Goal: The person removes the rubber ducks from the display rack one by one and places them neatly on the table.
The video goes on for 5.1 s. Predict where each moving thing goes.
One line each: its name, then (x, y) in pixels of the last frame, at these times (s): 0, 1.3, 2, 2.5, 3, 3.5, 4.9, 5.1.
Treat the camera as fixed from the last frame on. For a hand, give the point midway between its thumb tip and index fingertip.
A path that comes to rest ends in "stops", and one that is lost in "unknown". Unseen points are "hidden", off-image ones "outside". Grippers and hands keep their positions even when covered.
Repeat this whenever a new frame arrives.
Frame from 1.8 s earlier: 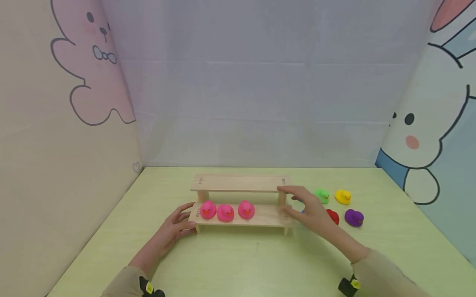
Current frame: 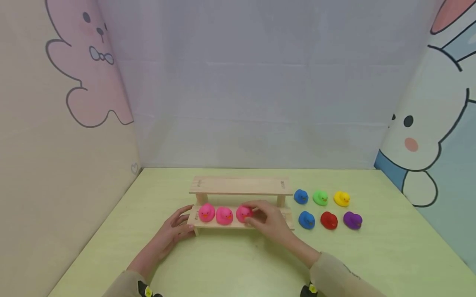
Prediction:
pink rubber duck: (244, 214) (246, 216) (282, 245) (307, 250) (313, 251) (314, 252) stops
right hand: (243, 214) (244, 215) (280, 243) (305, 251) (311, 250) (311, 251) (310, 248) (308, 245)

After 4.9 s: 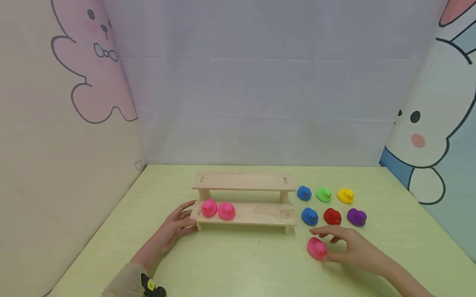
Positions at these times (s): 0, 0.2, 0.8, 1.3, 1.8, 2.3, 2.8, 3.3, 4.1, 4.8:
pink rubber duck: (227, 211) (227, 211) (227, 211) (227, 211) (227, 211) (229, 213) (231, 213) (243, 214) (290, 219) (329, 228)
right hand: (313, 244) (311, 241) (280, 230) (247, 221) (224, 212) (224, 213) (225, 214) (238, 214) (287, 220) (326, 230)

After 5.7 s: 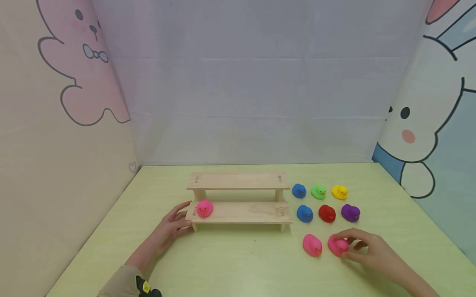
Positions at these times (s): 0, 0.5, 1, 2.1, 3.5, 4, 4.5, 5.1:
right hand: (335, 247) (336, 246) (336, 246) (334, 243) (250, 198) (220, 197) (204, 200) (199, 206)

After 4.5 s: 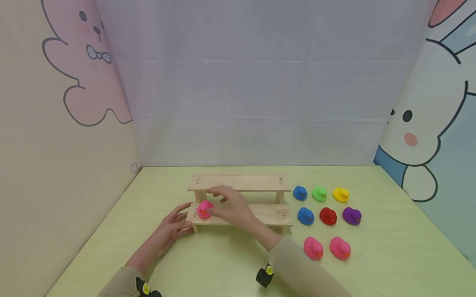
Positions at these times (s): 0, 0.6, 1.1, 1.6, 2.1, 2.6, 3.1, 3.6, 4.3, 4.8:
pink rubber duck: (205, 210) (205, 209) (205, 209) (205, 209) (205, 209) (205, 209) (205, 209) (208, 205) (224, 206) (242, 210)
right hand: (205, 201) (200, 207) (200, 209) (200, 209) (200, 208) (200, 209) (201, 208) (205, 204) (221, 206) (240, 209)

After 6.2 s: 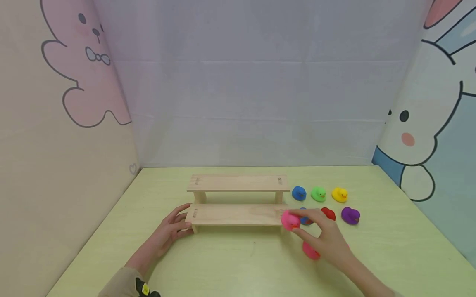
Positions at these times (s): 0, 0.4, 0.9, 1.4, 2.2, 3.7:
pink rubber duck: (291, 220) (306, 222) (324, 224) (343, 226) (360, 242) (368, 247)
right hand: (291, 221) (304, 222) (323, 225) (344, 227) (360, 242) (367, 246)

